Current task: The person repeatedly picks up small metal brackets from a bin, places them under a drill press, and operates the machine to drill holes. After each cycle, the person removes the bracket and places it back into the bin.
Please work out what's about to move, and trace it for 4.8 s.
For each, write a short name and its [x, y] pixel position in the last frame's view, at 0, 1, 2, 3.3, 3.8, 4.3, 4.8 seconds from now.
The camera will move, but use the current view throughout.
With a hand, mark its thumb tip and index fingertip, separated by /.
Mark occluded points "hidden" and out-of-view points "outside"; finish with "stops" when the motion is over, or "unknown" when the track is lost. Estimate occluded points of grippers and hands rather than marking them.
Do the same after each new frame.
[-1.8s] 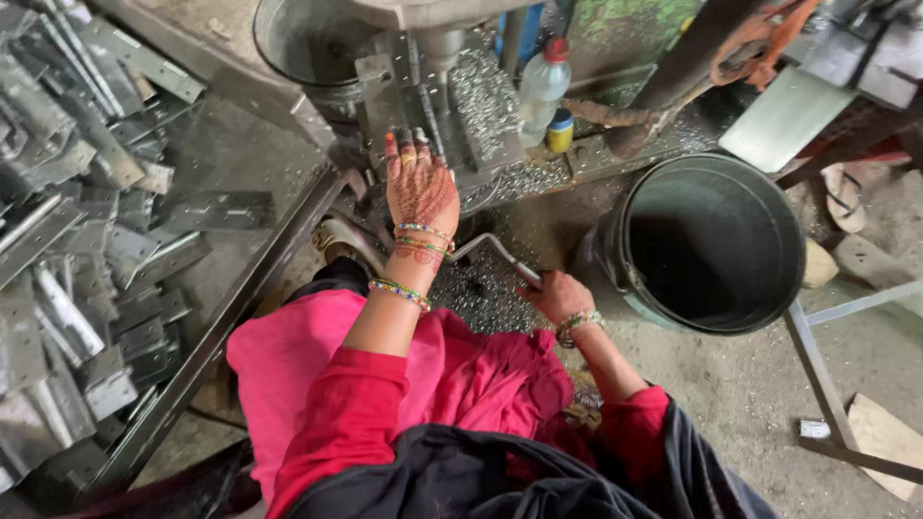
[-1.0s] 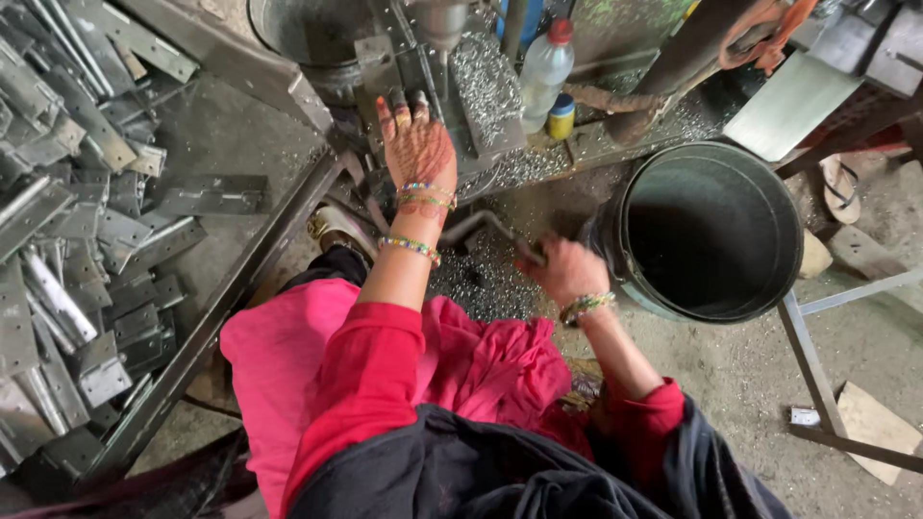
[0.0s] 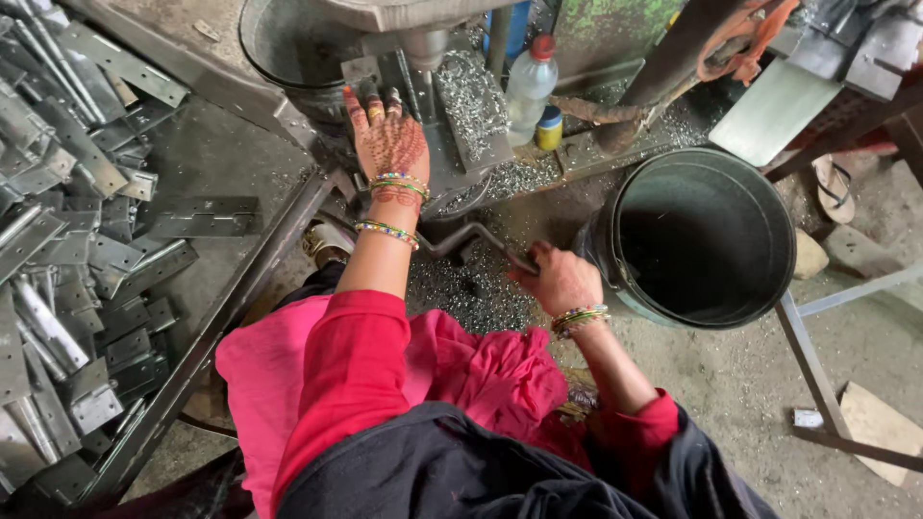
bent metal lever handle: [490, 238] [491, 234] [497, 250] [492, 243] [455, 238] [446, 233] [464, 222]
steel hinge bracket: [398, 84] [412, 112] [421, 148] [394, 73] [390, 90] stops
steel hinge bracket: [203, 216] [203, 216] [203, 216] [203, 216] [203, 216] [210, 208] [401, 160]
left hand: [411, 128]/[401, 116] [440, 142]/[437, 123] [436, 190]/[425, 179] [410, 120]/[399, 117] [246, 199]/[244, 197] [177, 217]/[183, 207] [403, 165]/[388, 133]
right hand: [513, 285]/[540, 276] [510, 219]/[528, 203] [516, 297]/[543, 292] [514, 287]/[537, 276] [497, 248]/[506, 231] [478, 219]/[496, 216] [496, 225]/[519, 213]

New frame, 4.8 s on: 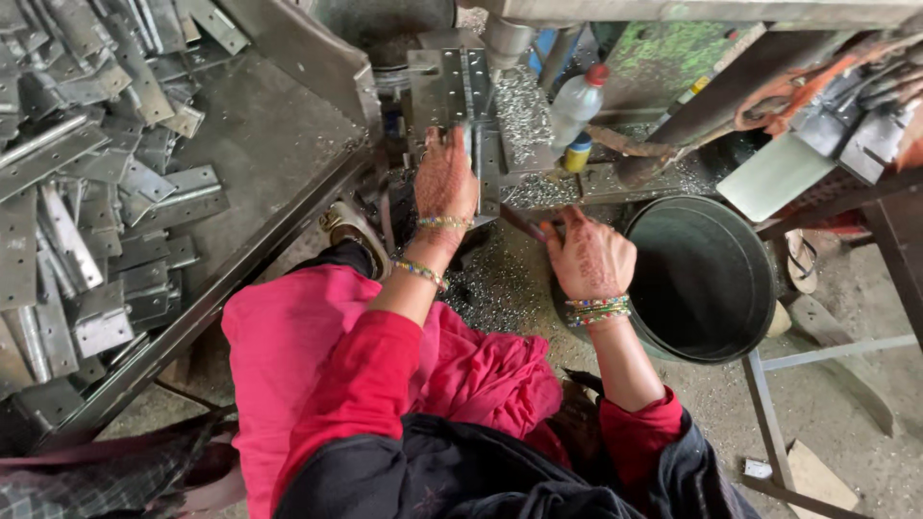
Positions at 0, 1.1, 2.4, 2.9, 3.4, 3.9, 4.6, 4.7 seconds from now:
bent metal lever handle: [513, 218] [507, 252] [517, 244] [528, 228] [533, 224] [517, 218] [513, 239] [514, 248]
steel hinge bracket: [461, 150] [460, 115] [465, 82] [479, 107] [484, 113] [474, 144] [465, 104] [468, 109]
left hand: [464, 155]/[458, 122] [478, 158]/[464, 140] [469, 120]/[460, 116] [485, 165]/[467, 142] [515, 142]/[503, 138] [488, 191]/[466, 177] [479, 154]/[463, 152] [483, 155]/[468, 146]
right hand: [544, 226]/[566, 220] [521, 296]/[543, 298] [530, 293]/[558, 286] [550, 233]/[568, 215] [556, 214]/[571, 210] [540, 231]/[563, 217] [530, 278]/[557, 269] [524, 288]/[549, 285]

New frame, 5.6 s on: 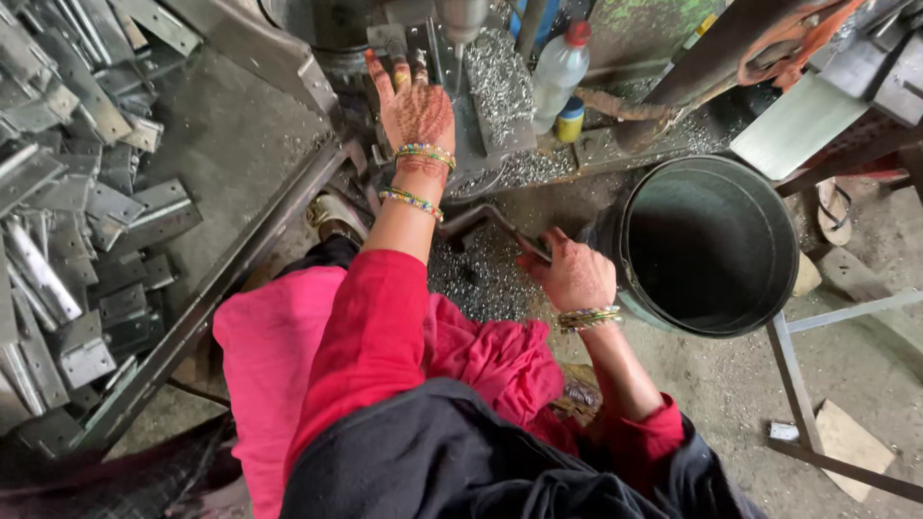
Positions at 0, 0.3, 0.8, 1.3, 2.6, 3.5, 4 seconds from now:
bent metal lever handle: [503, 223] [504, 234] [510, 237] [460, 218] [468, 213] [503, 217] [507, 211]
steel hinge bracket: [427, 55] [431, 57] [439, 50] [445, 63] stops
steel hinge bracket: [25, 176] [25, 176] [25, 176] [25, 176] [50, 201] [231, 212] [261, 201]
left hand: [434, 104]/[426, 108] [441, 97]/[428, 95] [444, 109]/[433, 90] [183, 202]/[166, 193] [112, 170]/[88, 164] [276, 205]/[275, 192] [274, 211]/[271, 199]
right hand: [521, 270]/[550, 256] [518, 276]/[540, 264] [527, 285]/[549, 274] [509, 211]/[522, 215] [527, 202]/[542, 210] [556, 210]/[574, 211] [556, 205]/[572, 205]

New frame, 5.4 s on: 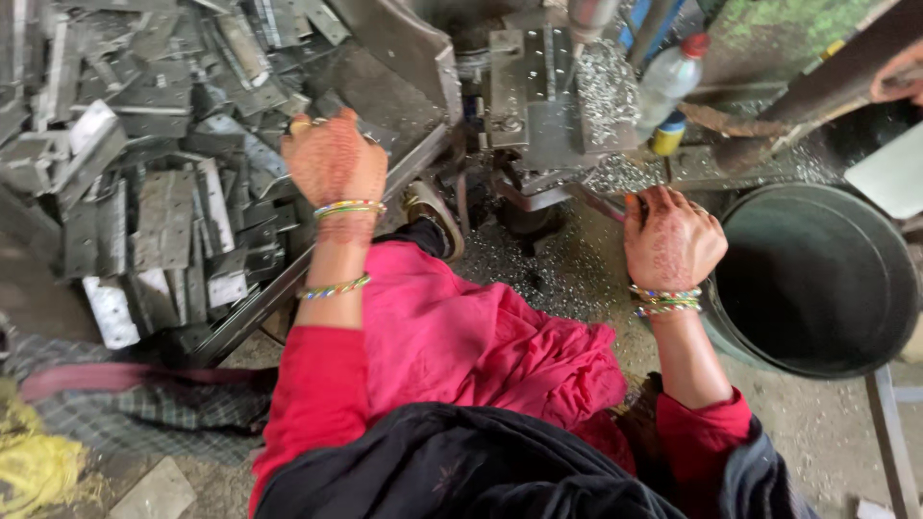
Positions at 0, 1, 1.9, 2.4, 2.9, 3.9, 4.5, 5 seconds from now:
bent metal lever handle: [591, 200] [595, 186] [581, 229] [587, 223] [575, 238] [577, 236] [600, 204] [596, 205]
steel hinge bracket: [335, 137] [543, 120] [545, 100] [551, 96] [540, 91] [539, 49] [557, 151] [561, 107]
left hand: [360, 145]/[353, 137] [563, 171]/[545, 160] [569, 147]/[542, 118] [569, 153]/[546, 131] [553, 138]/[537, 128] [537, 97]/[530, 90] [537, 185]/[541, 162] [584, 128]/[578, 109]
right hand: [629, 197]/[645, 200] [625, 200]/[645, 200] [602, 277]/[621, 276] [600, 267]/[623, 268] [588, 280]/[611, 286] [589, 282]/[609, 280] [616, 208]/[639, 198] [618, 210]/[640, 199]

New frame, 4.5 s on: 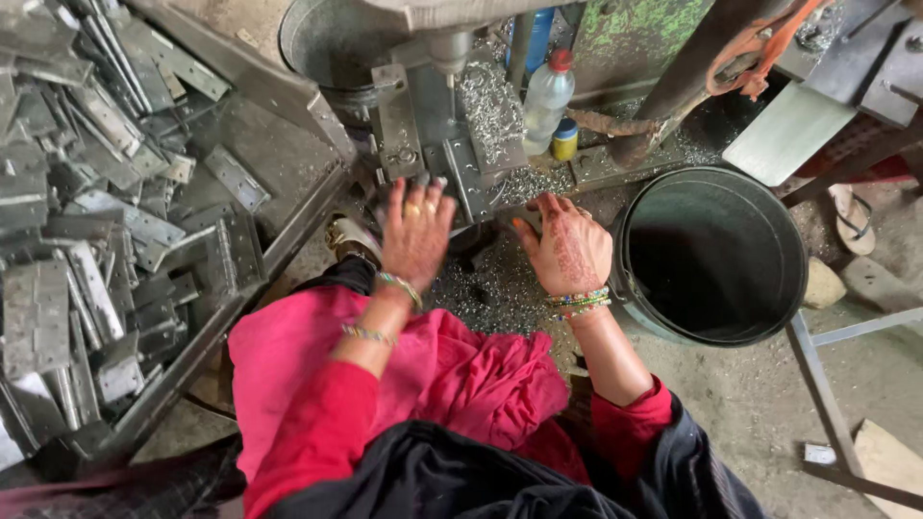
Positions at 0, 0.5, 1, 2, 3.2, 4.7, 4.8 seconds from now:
bent metal lever handle: [502, 221] [500, 221] [496, 215] [503, 242] stops
steel hinge bracket: [456, 176] [453, 133] [443, 142] [435, 128] [438, 93] [435, 86] [430, 82]
left hand: [444, 211]/[444, 189] [477, 149]/[468, 133] [466, 176]/[439, 166] [465, 167]/[440, 148] [448, 153]/[440, 143] [440, 138]/[431, 132] [437, 133]/[429, 134]
right hand: [517, 222]/[537, 208] [520, 223]/[539, 208] [519, 219]/[540, 210] [519, 280]/[541, 276] [519, 281]/[542, 272] [526, 271]/[549, 261] [524, 278]/[545, 274]

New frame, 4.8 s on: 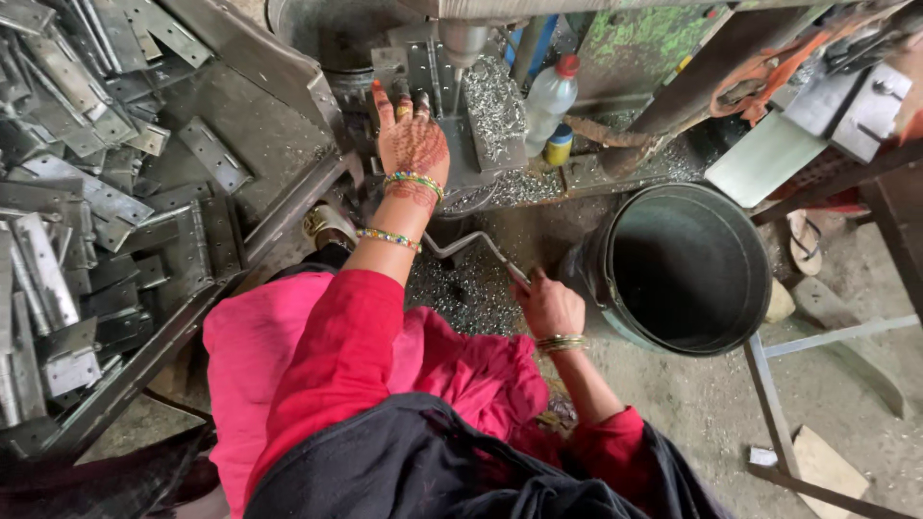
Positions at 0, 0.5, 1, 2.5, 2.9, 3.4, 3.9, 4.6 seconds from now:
bent metal lever handle: [492, 248] [494, 256] [471, 231] [461, 230] [465, 229] [470, 231] [480, 238] [491, 237]
steel hinge bracket: [213, 238] [213, 238] [213, 238] [257, 205] [245, 198] [251, 189] [258, 181] [259, 182]
left hand: [434, 132]/[425, 131] [436, 140]/[426, 136] [292, 193]/[278, 191] [262, 243]/[255, 217] [245, 235]/[239, 212] [282, 230]/[267, 209] [279, 211]/[270, 188] [256, 179]/[258, 185]
right hand: [511, 287]/[532, 284] [513, 295]/[532, 291] [508, 247]/[522, 231] [516, 213]/[530, 222] [517, 218]/[533, 222] [520, 228]/[532, 230] [524, 235]/[536, 238] [528, 235]/[537, 236]

